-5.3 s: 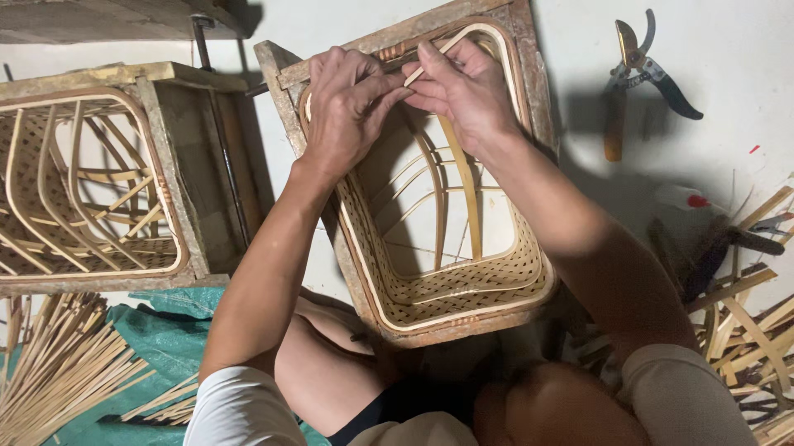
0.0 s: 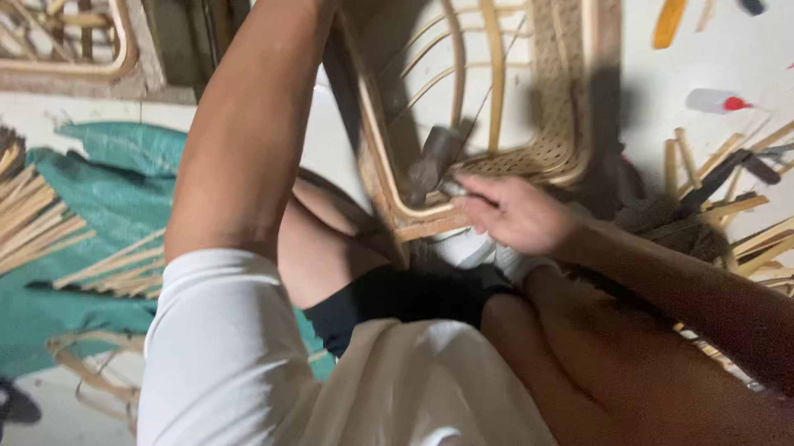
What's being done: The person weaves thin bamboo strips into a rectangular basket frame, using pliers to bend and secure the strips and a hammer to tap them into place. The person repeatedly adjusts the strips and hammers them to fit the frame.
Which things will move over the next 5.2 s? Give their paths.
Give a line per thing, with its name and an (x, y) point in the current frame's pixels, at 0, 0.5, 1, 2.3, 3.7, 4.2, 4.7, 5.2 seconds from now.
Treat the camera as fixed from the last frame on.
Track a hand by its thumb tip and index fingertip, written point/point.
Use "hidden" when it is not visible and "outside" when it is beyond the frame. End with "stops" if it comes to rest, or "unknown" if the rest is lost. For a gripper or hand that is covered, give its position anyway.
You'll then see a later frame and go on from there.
wooden frame with woven basket: hidden hidden (427, 50) (445, 30) (440, 43) (442, 48) (441, 48) (452, 34)
hammer: (478, 198) (553, 228) (609, 233) outside (620, 23) stops
pale bamboo rim strip: hidden hidden (400, 217) outside outside outside outside outside
right hand: (461, 207)/(452, 177) (546, 242)/(536, 203) (603, 233)/(602, 217) outside (332, 66)/(335, 67) (326, 62)/(327, 63) outside outside

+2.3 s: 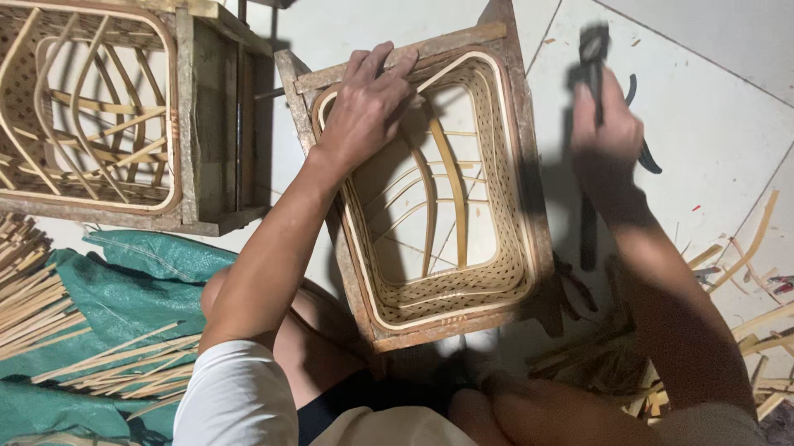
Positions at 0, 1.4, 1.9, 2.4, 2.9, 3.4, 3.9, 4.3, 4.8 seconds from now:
hammer: (591, 130) (548, 193) stops
pruning shears with orange and black handles: (635, 124) (635, 124) (635, 124) (635, 124) (635, 124) (616, 133) (539, 108) (430, 136) (429, 137)
pale bamboo rim strip: (478, 56) (464, 68) (453, 72) (462, 66) (469, 67) (475, 62) stops
left hand: (401, 102)/(401, 99) (393, 105)/(395, 102) (394, 111)/(381, 109) (399, 106)/(381, 109) (404, 115)/(385, 108) (412, 112)/(400, 100) (396, 86)/(399, 79) (397, 86)/(397, 76) (398, 88)/(403, 79)
right hand: (578, 97)/(575, 77) (333, 203)/(336, 202) (329, 203)/(330, 201) (428, 96)/(422, 97) (410, 74)/(404, 83) (567, 149)/(653, 114) (496, 158)/(506, 140) (422, 170)/(422, 150) (418, 168)/(412, 148)

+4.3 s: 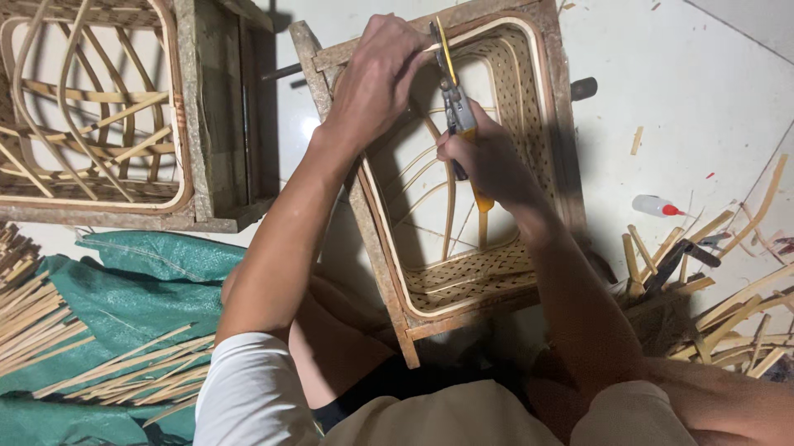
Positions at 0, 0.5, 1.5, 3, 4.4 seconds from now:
pruning shears with orange and black handles: (457, 109) (454, 111) (632, 122) stops
left hand: (425, 54)/(425, 43) (423, 57)/(429, 46) (427, 68)/(425, 49) (443, 83)/(422, 73) (438, 74)/(430, 59)
right hand: (449, 146)/(445, 124) (444, 144)/(436, 123) (511, 48)/(481, 48) (446, 48)/(446, 55) (367, 183)/(358, 175)

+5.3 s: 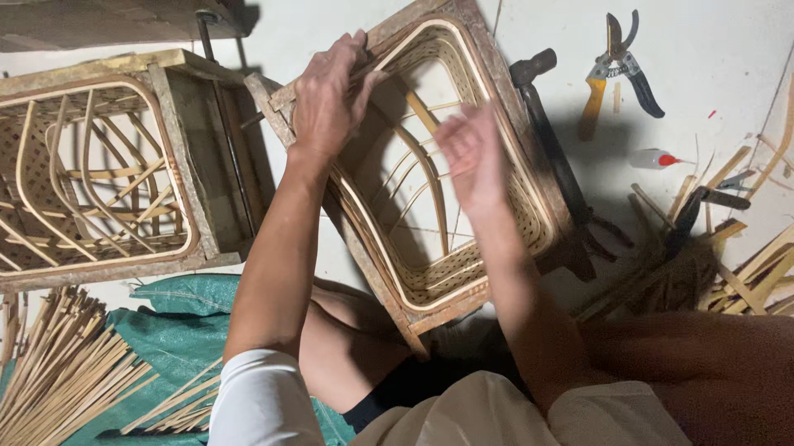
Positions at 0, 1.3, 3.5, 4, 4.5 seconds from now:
wooden frame with woven basket: (422, 173) (392, 163) hidden hidden (417, 168)
long thin bamboo strip: hidden hidden (522, 164) (503, 143) (459, 102)
pale bamboo rim strip: (434, 24) (355, 46) stops
left hand: (373, 68)/(364, 50) (341, 84)/(346, 64) unknown
right hand: (486, 101)/(459, 104) outside (462, 57)/(461, 71) (431, 80)/(414, 57) (494, 169)/(512, 110)

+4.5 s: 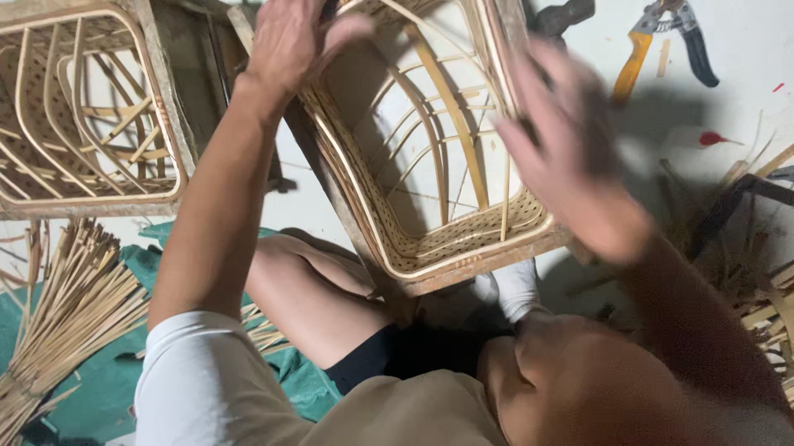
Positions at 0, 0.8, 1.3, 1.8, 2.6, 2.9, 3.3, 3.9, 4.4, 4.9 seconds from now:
wooden frame with woven basket: (416, 130) (427, 119) (411, 125) (450, 117) (465, 129) (467, 125) (452, 123) (451, 123) (451, 116) (460, 118)
hammer: (558, 27) (558, 27) (558, 27) (603, 28) (378, 233) (351, 216) (343, 119) (439, 70) (366, 183) (350, 231)
left hand: (361, 35)/outside (316, 61)/(271, 72) (298, 93)/(261, 116) (316, 89)/(284, 106) (327, 139)/(298, 152) (325, 143)/(301, 148) (336, 108)/(307, 114) (336, 119)/(310, 118) (344, 120)/(313, 113) (332, 117)/(297, 92)
right hand: (489, 135)/(513, 63) (612, 167)/(625, 141) (642, 48)/(654, 22) (574, 30)/(590, 20) (395, 158)/(367, 177) (358, 141)/(338, 166) (335, 112)/(346, 116) outside/(405, 23) (374, 182)/(375, 164) (348, 226)/(350, 196)

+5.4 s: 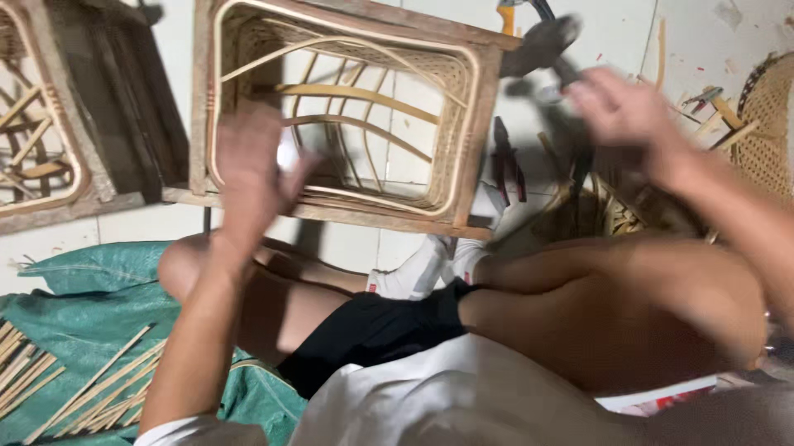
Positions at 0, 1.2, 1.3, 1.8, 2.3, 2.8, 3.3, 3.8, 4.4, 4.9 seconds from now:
wooden frame with woven basket: (345, 111) (344, 121) (341, 126) (339, 122) (334, 113) (335, 112) (347, 100) (357, 107) (353, 106) (372, 87)
hammer: (571, 81) (548, 179) (547, 182) stops
left hand: (317, 164)/(289, 125) (446, 150)/(438, 155) (439, 175)/(433, 177) (448, 190)/(435, 190) (445, 167)/(434, 168) (447, 159)/(437, 161) (444, 140)/(435, 145) (382, 220)/(360, 188) (399, 217)/(387, 180) (254, 126)/(202, 115)
right hand: (575, 90)/(568, 99) (537, 190)/(544, 181) (533, 193)/(544, 182) (523, 214)/(525, 202) (442, 210)/(456, 183) (453, 187)/(458, 184) (471, 176)/(472, 162) (600, 228)/(611, 226) (592, 214)/(607, 199) (517, 268)/(492, 244)

